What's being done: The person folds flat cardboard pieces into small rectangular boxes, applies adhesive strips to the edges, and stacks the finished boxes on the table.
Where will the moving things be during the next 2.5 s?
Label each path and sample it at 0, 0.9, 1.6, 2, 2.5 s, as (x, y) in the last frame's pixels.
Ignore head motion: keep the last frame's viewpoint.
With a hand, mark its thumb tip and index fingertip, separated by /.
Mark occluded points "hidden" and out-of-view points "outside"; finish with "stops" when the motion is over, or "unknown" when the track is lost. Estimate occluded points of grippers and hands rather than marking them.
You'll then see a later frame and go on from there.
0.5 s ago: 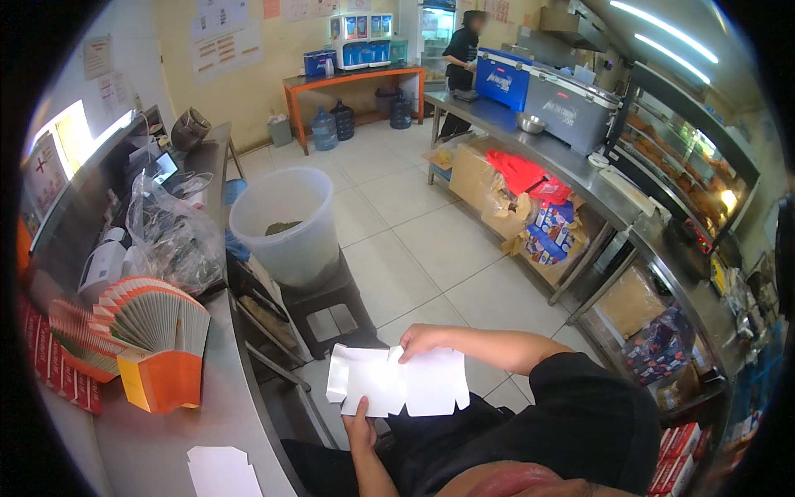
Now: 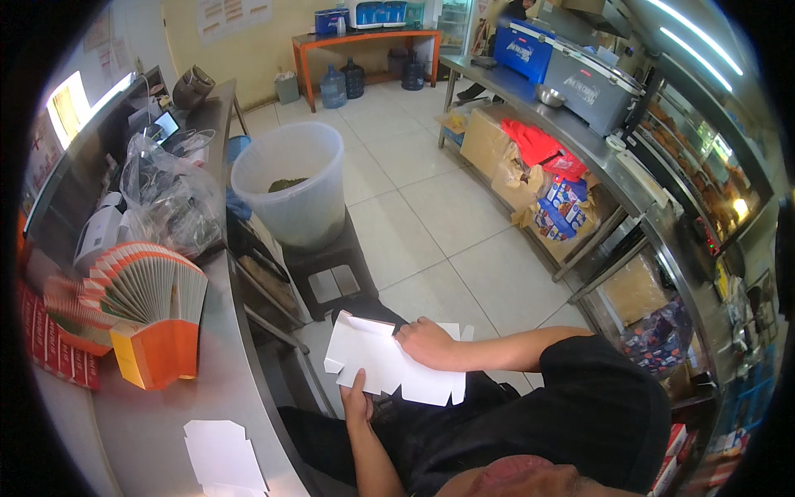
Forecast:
right hand: (409, 344)/(410, 340) (408, 314)/(392, 286) (636, 87)/(662, 77) (647, 85)/(673, 75) (419, 298)/(410, 273)

